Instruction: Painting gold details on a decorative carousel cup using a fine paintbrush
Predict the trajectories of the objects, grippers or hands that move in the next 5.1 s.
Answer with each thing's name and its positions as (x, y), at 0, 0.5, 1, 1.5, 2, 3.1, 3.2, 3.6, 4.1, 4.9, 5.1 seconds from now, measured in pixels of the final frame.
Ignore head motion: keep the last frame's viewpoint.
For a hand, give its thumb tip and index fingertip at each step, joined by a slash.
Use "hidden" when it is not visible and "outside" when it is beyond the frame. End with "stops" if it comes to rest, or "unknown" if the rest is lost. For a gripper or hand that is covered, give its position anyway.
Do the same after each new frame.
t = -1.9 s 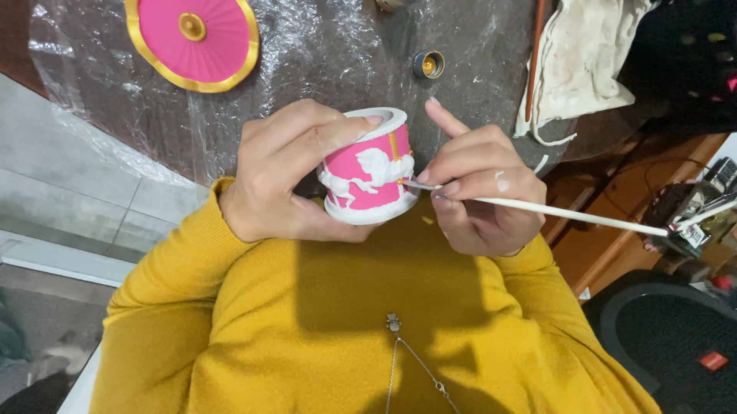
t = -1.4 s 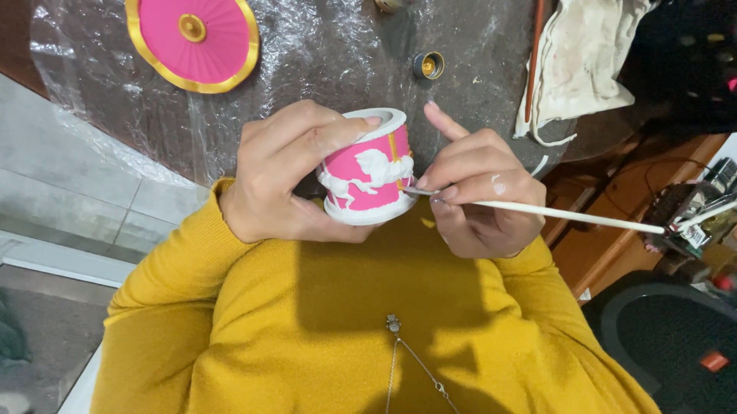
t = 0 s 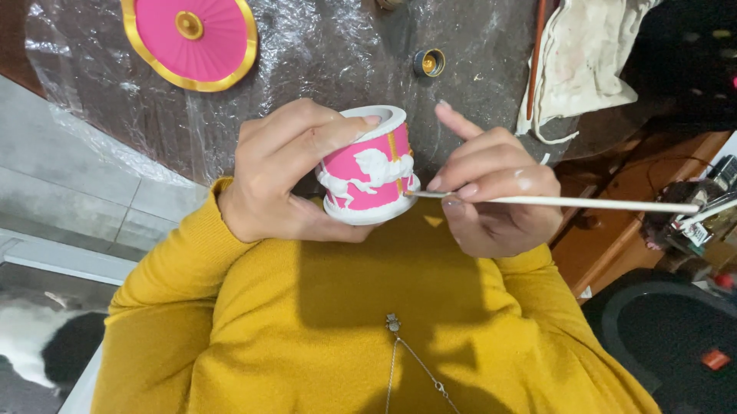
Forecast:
pink and white carousel cup: (367, 166) (367, 165) (370, 167) (370, 167) (366, 157) (387, 181) (400, 202) (398, 213) (394, 211) stops
fine white paintbrush: (552, 201) (538, 205) (535, 207) (536, 204) (570, 120) (727, 223) outside outside (728, 269) (720, 268) (721, 268)
left hand: (389, 215)/(369, 123) (391, 207)/(369, 121) (394, 211)/(372, 123) (393, 208)/(371, 124) (389, 201)/(355, 112) (403, 225)/(377, 127) (415, 260)/(393, 139) (417, 257)/(411, 147) stops
right hand: (454, 194)/(464, 197) (448, 195)/(455, 196) (445, 191)/(455, 194) (445, 189)/(455, 188) (494, 96)/(503, 97) (560, 231)/(540, 216) (592, 244)/(557, 233) (538, 284)/(517, 266) (519, 258)/(498, 248) (514, 268)/(496, 253) (519, 272)/(498, 254)

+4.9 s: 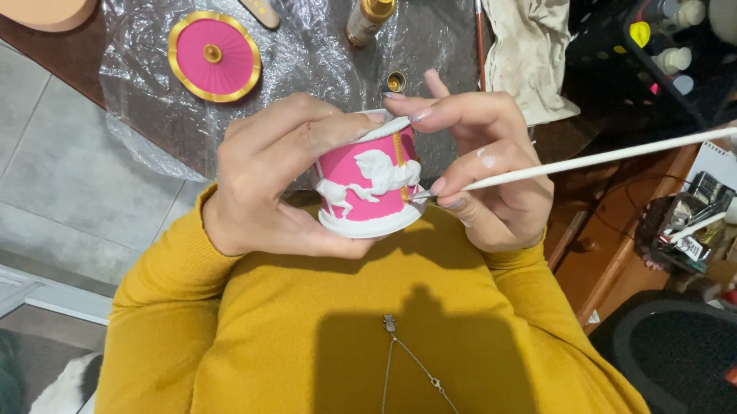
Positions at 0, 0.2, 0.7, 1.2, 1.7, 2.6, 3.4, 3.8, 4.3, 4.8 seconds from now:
pink and white carousel cup: (368, 175) (369, 175) (368, 175) (368, 175) (366, 176) (377, 118) (371, 150) (339, 131) (352, 132) (359, 136)
fine white paintbrush: (571, 164) (570, 163) (570, 164) (568, 167) (568, 166) (475, 147) (545, 131) (476, 119) (508, 124) (499, 224)
left hand: (394, 211)/(372, 122) (395, 215)/(372, 122) (392, 213)/(371, 122) (393, 217)/(371, 122) (392, 216)/(369, 125) (420, 191)/(313, 139) (319, 170)/(348, 135) (315, 172)/(326, 136) (321, 173)/(333, 136) (319, 172)/(341, 143)
right hand: (449, 192)/(441, 191) (452, 193)/(442, 191) (447, 197)/(441, 197) (447, 200)/(440, 200) (447, 200)/(439, 199) (427, 221)/(453, 66) (505, 112)/(507, 46) (439, 112)/(438, 113) (465, 111)/(458, 108) (452, 199)/(456, 203)

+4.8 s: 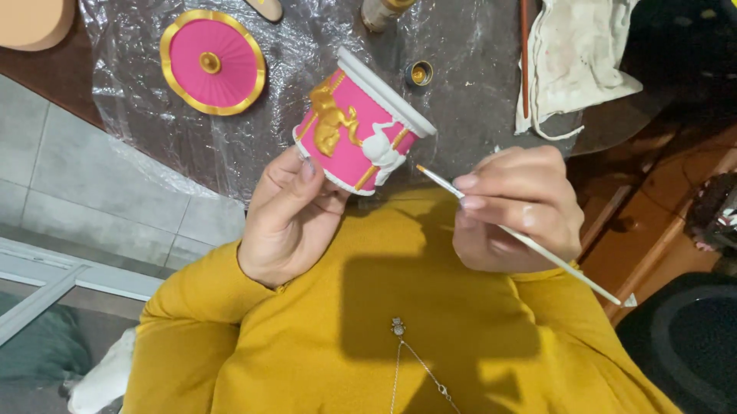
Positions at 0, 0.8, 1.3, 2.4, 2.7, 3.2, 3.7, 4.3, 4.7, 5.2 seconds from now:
pink and white carousel cup: (360, 124) (368, 131) (369, 131) (370, 131) (368, 130) (370, 131) (371, 131) (370, 131) (383, 134) (334, 112)
fine white paintbrush: (518, 235) (502, 236) (502, 238) (507, 237) (516, 236) (513, 233) (510, 237) (514, 234) (602, 235) (574, 122)
left hand: (315, 169)/(341, 131) (328, 184)/(354, 147) (331, 185)/(351, 150) (332, 187)/(353, 149) (332, 188)/(352, 153) (336, 189)/(355, 153) (338, 189)/(355, 152) (334, 187)/(355, 147) (323, 164)/(357, 134) (282, 153)/(308, 106)
right hand: (464, 203)/(469, 205) (450, 201)/(463, 201) (447, 202)/(461, 203) (452, 199)/(465, 202) (459, 204)/(475, 197) (455, 198)/(474, 197) (457, 197)/(472, 198) (456, 200)/(471, 197) (565, 206)/(579, 208) (507, 101)/(511, 104)

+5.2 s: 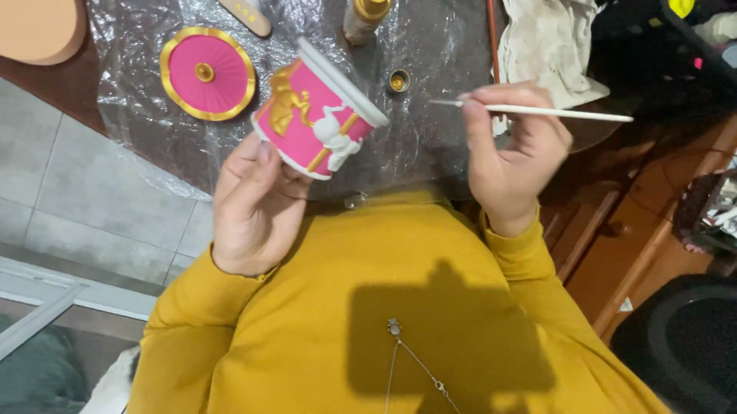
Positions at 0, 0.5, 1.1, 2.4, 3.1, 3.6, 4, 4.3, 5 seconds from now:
pink and white carousel cup: (317, 112) (320, 116) (318, 109) (322, 137) stops
fine white paintbrush: (531, 110) (449, 80) (563, 160) (486, 228) (487, 232) (488, 244) (488, 243) (485, 249) (490, 250)
left hand: (270, 148)/(294, 107) (284, 157)/(301, 114) (312, 173)/(315, 145) (348, 219)/(340, 217) (349, 223)/(337, 221) (349, 224)/(337, 222) (350, 226)/(340, 220) stops
right hand: (471, 95)/(475, 97) (414, 73)/(419, 83) (517, 139)/(510, 147) (441, 208)/(444, 203) (439, 214)/(441, 206) (445, 227)/(439, 208) (444, 226)/(437, 203) (436, 233)/(431, 211) (438, 233)/(431, 210)

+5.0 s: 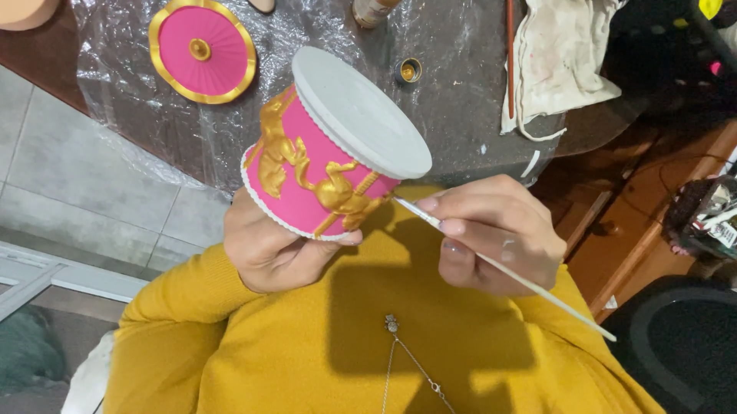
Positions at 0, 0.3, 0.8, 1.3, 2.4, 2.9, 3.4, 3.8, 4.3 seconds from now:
pink and white carousel cup: (334, 144) (332, 134) (335, 131) (313, 108) (343, 105) (354, 116) stops
fine white paintbrush: (503, 268) (498, 271) (502, 258) (500, 99) (676, 251) (653, 275) (625, 285) (628, 294) (626, 303)
left hand: (358, 235)/(351, 231) (348, 226)/(341, 220) (343, 222)/(339, 200) (303, 166)/(306, 131) (334, 201)/(325, 129) (367, 211)/(366, 161) (379, 216)/(370, 180) (383, 218)/(371, 171) (385, 216)/(372, 165)
right hand: (449, 248)/(443, 223) (452, 248)/(446, 224) (453, 228)/(453, 218) (459, 88)/(457, 85) (551, 230)/(547, 218) (504, 225)/(527, 219) (490, 228)/(492, 218) (485, 238)/(486, 223) (480, 238)/(479, 233)

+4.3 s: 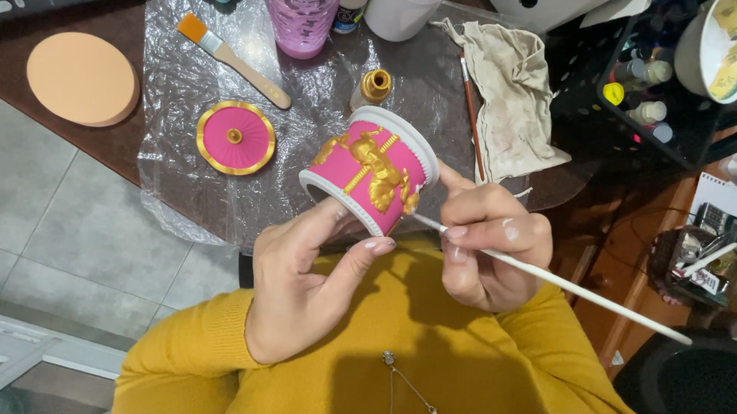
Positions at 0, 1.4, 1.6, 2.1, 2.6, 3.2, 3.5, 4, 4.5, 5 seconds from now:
pink and white carousel cup: (370, 173) (375, 172) (376, 170) (376, 170) (381, 169) (382, 168) (384, 167) (385, 169) (371, 164) (367, 168)
fine white paintbrush: (548, 276) (561, 286) (558, 286) (555, 281) (558, 287) (558, 288) (565, 281) (574, 287) (549, 285) (508, 305)
left hand: (390, 239)/(379, 206) (392, 243)/(379, 198) (390, 242)/(379, 199) (392, 240)/(385, 205) (385, 240)/(383, 200) (373, 236)/(372, 187) (377, 237)/(374, 187) (387, 240)/(382, 200) (388, 230)/(382, 207) (390, 239)/(378, 215)
right hand: (454, 247)/(452, 242) (475, 260)/(486, 249) (471, 251)/(485, 245) (469, 245)/(477, 241) (470, 256)/(470, 252) (471, 259)/(471, 252) (481, 250)/(487, 242) (484, 258)/(488, 257) (473, 254)/(480, 243) (456, 262)/(454, 254)

